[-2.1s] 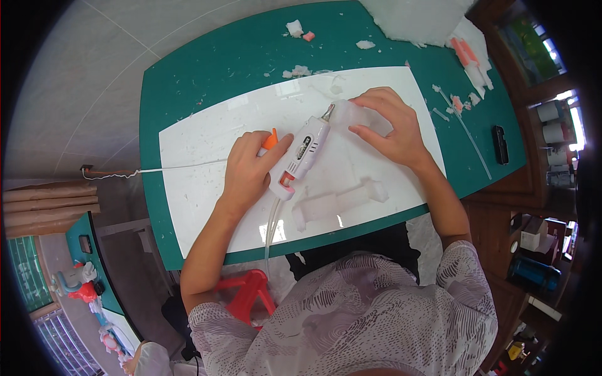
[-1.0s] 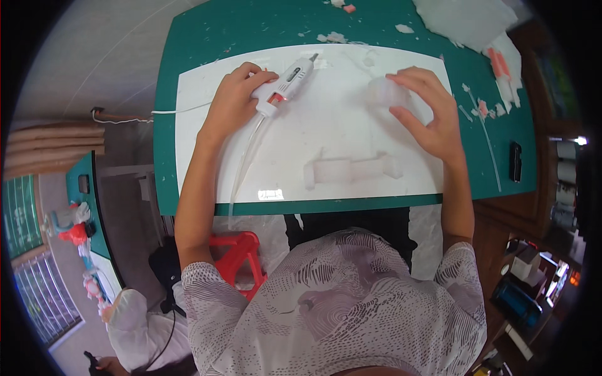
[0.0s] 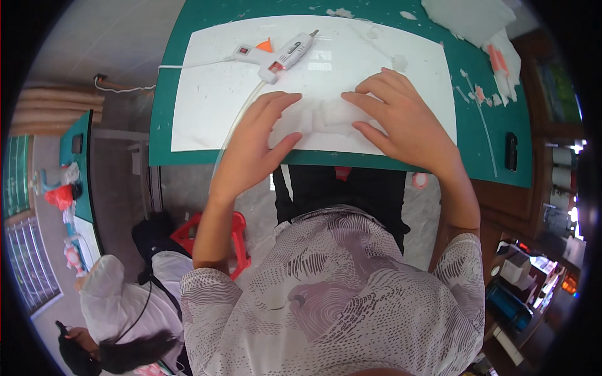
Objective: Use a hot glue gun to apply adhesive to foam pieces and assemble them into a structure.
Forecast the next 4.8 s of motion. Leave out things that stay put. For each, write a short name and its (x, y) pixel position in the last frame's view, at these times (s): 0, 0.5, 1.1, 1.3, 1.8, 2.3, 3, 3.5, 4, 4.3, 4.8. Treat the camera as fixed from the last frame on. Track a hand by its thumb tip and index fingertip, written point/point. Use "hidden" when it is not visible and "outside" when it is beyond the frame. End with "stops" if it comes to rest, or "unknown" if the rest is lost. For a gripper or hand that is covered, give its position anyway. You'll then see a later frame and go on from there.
straight white foam strip: (339, 111) (332, 112) (332, 110) (334, 108) (346, 99) (361, 105) (361, 101) (364, 92) stops
white foam strip with end blocks: (315, 122) (318, 123) (324, 125) (327, 125) (340, 133) (339, 124) (331, 101) (338, 83) (343, 84) (343, 81) (347, 82)
left hand: (295, 135)/(299, 97) (308, 131)/(305, 98) (313, 128)/(309, 105) (312, 125)/(312, 100) (310, 99)/(316, 79) (323, 73)/(324, 71) (318, 65)/(317, 47) (336, 143)/(336, 97) (347, 144)/(340, 98) (347, 141)/(344, 112) (350, 141)/(349, 115)
right hand: (363, 126)/(355, 101) (352, 121)/(343, 98) (350, 118)/(344, 97) (351, 117)/(346, 95) (354, 106)/(352, 88) (364, 104)/(348, 62) (364, 98)/(356, 61) (371, 91)/(366, 53) (370, 87)/(369, 52) (371, 86)/(372, 50) (371, 85)/(375, 52)

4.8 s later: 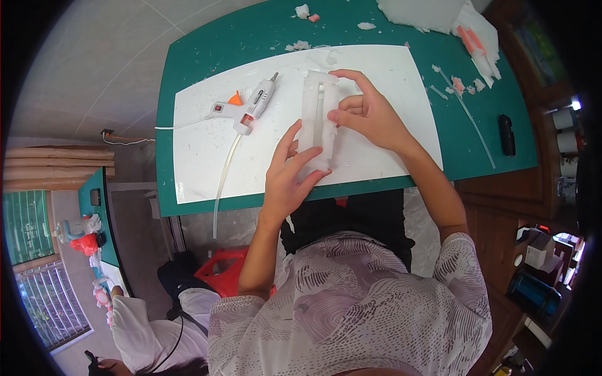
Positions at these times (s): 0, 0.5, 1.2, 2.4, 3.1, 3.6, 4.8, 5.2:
straight white foam strip: (330, 120) (331, 121) (330, 123) (331, 120) (323, 113) (334, 103) (352, 88) (355, 90)
white foam strip with end blocks: (309, 118) (310, 119) (310, 120) (313, 117) (303, 106) (313, 99) (325, 80) (332, 82)
left hand: (327, 173)/(319, 150) (328, 173)/(321, 151) (328, 173)/(321, 152) (327, 173)/(317, 145) (315, 168)/(291, 126) (326, 159)/(299, 115) (333, 141)/(295, 103) (334, 136)/(297, 99)
right hand: (331, 117)/(333, 80) (332, 117)/(333, 80) (331, 121)/(335, 82) (334, 116)/(337, 75) (332, 129)/(345, 67) (333, 130)/(351, 66) (341, 118)/(326, 105) (345, 111)/(330, 111)

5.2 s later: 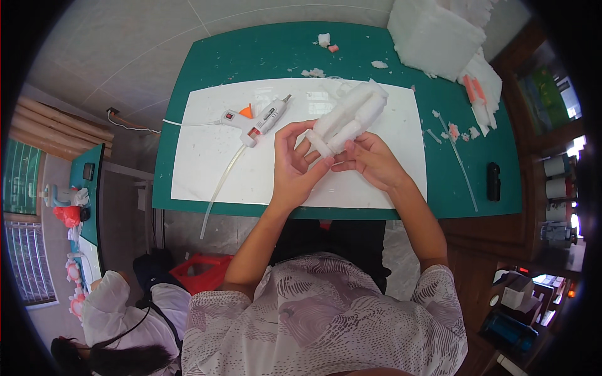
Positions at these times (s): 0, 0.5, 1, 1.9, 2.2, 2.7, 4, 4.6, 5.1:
white hot glue gun: (262, 120) (262, 120) (262, 120) (266, 127) (291, 157) (303, 156) stops
white foam strip with end blocks: (340, 113) (340, 111) (345, 110) (354, 104) (355, 107) stops
left hand: (332, 162)/(305, 123) (331, 160)/(304, 121) (218, 137)/(228, 116) (237, 137)/(255, 121) (258, 152)/(278, 142) (271, 151)/(289, 142) stops
right hand: (347, 141)/(332, 139) (347, 137)/(333, 135) (349, 132)/(337, 131) (351, 126)/(347, 126) (353, 123)/(348, 128) stops

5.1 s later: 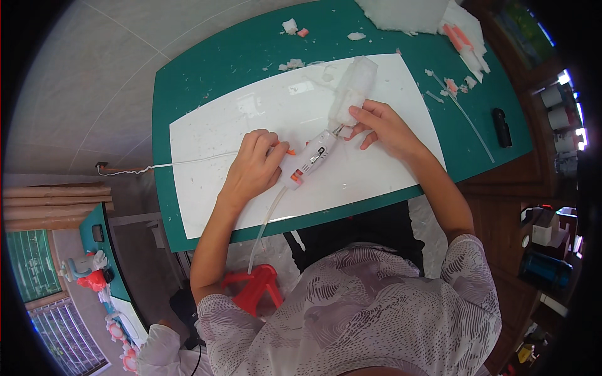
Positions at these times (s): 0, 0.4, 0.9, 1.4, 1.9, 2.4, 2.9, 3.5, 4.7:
white hot glue gun: (309, 160) (306, 159) (305, 160) (305, 158) (280, 152) (238, 157) stops
straight white foam strip: (357, 99) (357, 98) (356, 99) (356, 99) (357, 98) (353, 101) (352, 108) (334, 113) (330, 122)
white foam strip with end blocks: (345, 94) (345, 94) (343, 94) (344, 94) (344, 94) (337, 99) (338, 105) (327, 110) (329, 108)
left hand: (270, 164)/(284, 148) (269, 164)/(283, 148) (268, 166)/(280, 150) (267, 164)/(287, 147) (244, 167)/(260, 143) (216, 179)/(224, 152) (240, 173)/(251, 147) (320, 162)/(318, 139) (330, 158)/(325, 143)
right hand: (350, 108)/(344, 118) (350, 109)/(344, 118) (350, 109)/(343, 119) (350, 108)/(344, 118) (349, 113)/(342, 119) (339, 132)/(339, 128) (341, 145)/(347, 138) (338, 154)/(346, 145) (339, 157)/(342, 147)

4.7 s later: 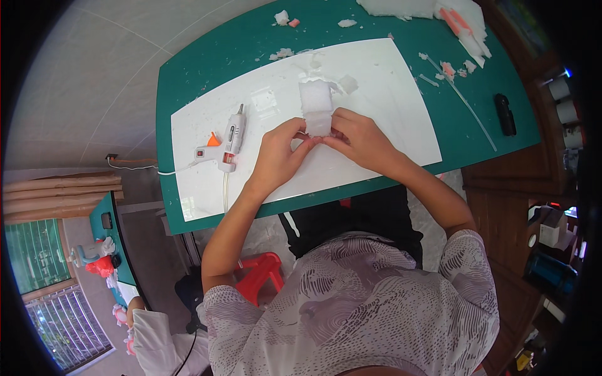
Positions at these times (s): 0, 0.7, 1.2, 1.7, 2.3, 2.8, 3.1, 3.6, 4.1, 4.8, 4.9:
straight white foam strip: (317, 107) (314, 110) (316, 113) (325, 106) (348, 122) (341, 129) (343, 133) (338, 137) (329, 149) (339, 146) (339, 146)
white foam strip with end blocks: (315, 94) (311, 97) (314, 101) (317, 101) (337, 102) (335, 109) (336, 113) (333, 114) (325, 128) (332, 125) (333, 125)
left hand: (317, 142)/(312, 128) (317, 143)/(310, 133) (317, 144)/(313, 131) (321, 142)/(306, 113) (320, 147)/(305, 109) (311, 149)/(297, 113) (313, 158)/(298, 118) (317, 159)/(290, 110) (281, 133)/(290, 119) (266, 135)/(278, 115) (281, 139)/(287, 126)
right hand: (327, 142)/(330, 132) (333, 142)/(331, 129) (332, 142)/(332, 130) (335, 140)/(333, 127) (369, 130)/(363, 93) (374, 130)/(373, 85) (367, 141)/(369, 94) (362, 143)/(368, 100) (357, 152)/(357, 112) (370, 112)/(356, 104) (374, 113)/(360, 104)

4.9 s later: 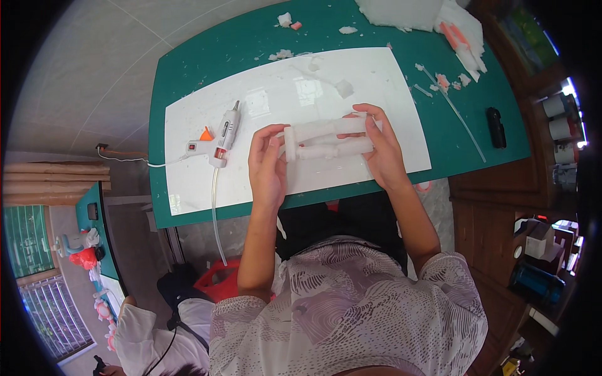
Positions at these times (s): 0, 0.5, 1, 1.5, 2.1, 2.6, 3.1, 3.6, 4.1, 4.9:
straight white foam strip: (331, 149) (334, 151) (333, 154) (335, 152) (332, 138) (328, 140) (330, 153) (323, 144) (331, 136) (443, 42)
white foam strip with end blocks: (326, 128) (330, 132) (330, 132) (331, 132) (324, 121) (312, 132) (313, 141) (298, 138) (310, 127) (416, 25)
left hand: (274, 138)/(280, 126) (288, 145)/(285, 134) (290, 145)/(284, 133) (289, 146)/(285, 134) (291, 160)/(277, 131) (302, 169)/(295, 137) (301, 177)/(295, 142) (305, 179)/(283, 138) (279, 162)/(280, 140) (301, 166)/(304, 159)
right hand: (368, 119)/(354, 109) (368, 125)/(356, 112) (368, 128)/(352, 115) (374, 124)/(357, 110) (378, 127)/(370, 104) (365, 130)/(357, 109) (363, 137)/(349, 120) (311, 180)/(318, 158) (318, 171)/(325, 161) (412, 71)/(414, 57)

